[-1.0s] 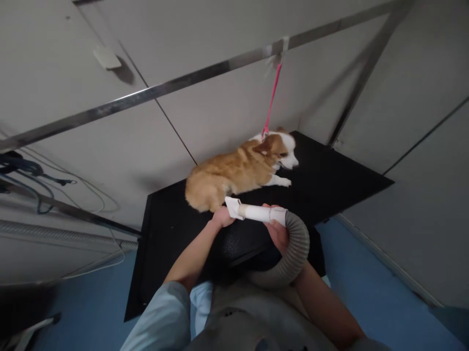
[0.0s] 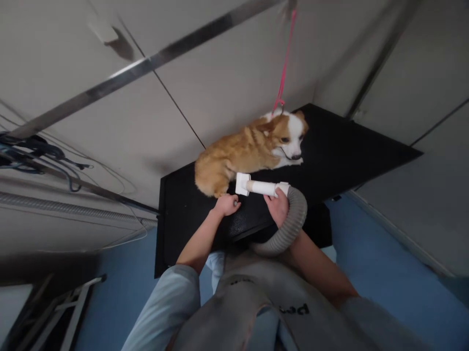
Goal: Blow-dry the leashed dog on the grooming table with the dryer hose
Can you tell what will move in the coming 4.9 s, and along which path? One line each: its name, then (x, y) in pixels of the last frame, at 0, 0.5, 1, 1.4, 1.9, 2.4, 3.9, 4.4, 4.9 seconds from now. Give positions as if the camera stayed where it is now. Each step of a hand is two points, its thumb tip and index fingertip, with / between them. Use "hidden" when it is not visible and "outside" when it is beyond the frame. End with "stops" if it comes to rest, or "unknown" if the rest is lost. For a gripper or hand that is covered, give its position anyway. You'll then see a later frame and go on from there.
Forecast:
grey dryer hose with white nozzle: (281, 190) (262, 200) (257, 232) (248, 224) (246, 220) (253, 209) (197, 221) (216, 222) (249, 216)
left hand: (239, 204)/(236, 204) (233, 206)/(230, 207) (219, 202)/(218, 203) (220, 197)/(218, 199) (222, 198)/(220, 202) (225, 203)/(224, 206) unknown
right hand: (274, 188)/(278, 183) (248, 209)/(253, 190) (254, 233)/(251, 234) (245, 226)/(245, 225) (246, 221)/(246, 221) (246, 216)/(246, 198) (203, 218)/(197, 216) (220, 223)/(208, 218) (243, 226)/(238, 206)

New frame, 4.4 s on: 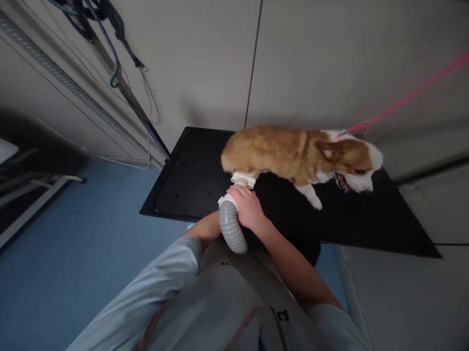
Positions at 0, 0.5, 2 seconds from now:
grey dryer hose with white nozzle: (229, 203) (265, 218) (251, 236)
right hand: (232, 207)/(223, 195) (254, 224)/(259, 202) (252, 231)/(246, 225)

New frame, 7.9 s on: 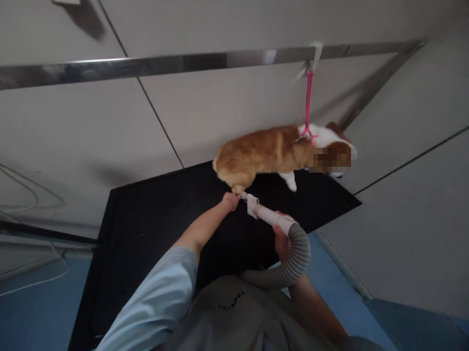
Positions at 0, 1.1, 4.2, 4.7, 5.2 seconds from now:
grey dryer hose with white nozzle: hidden hidden (259, 207) (260, 204) (275, 232)
tan and white corgi dog: hidden (315, 157) (235, 152) (246, 154) (272, 199)

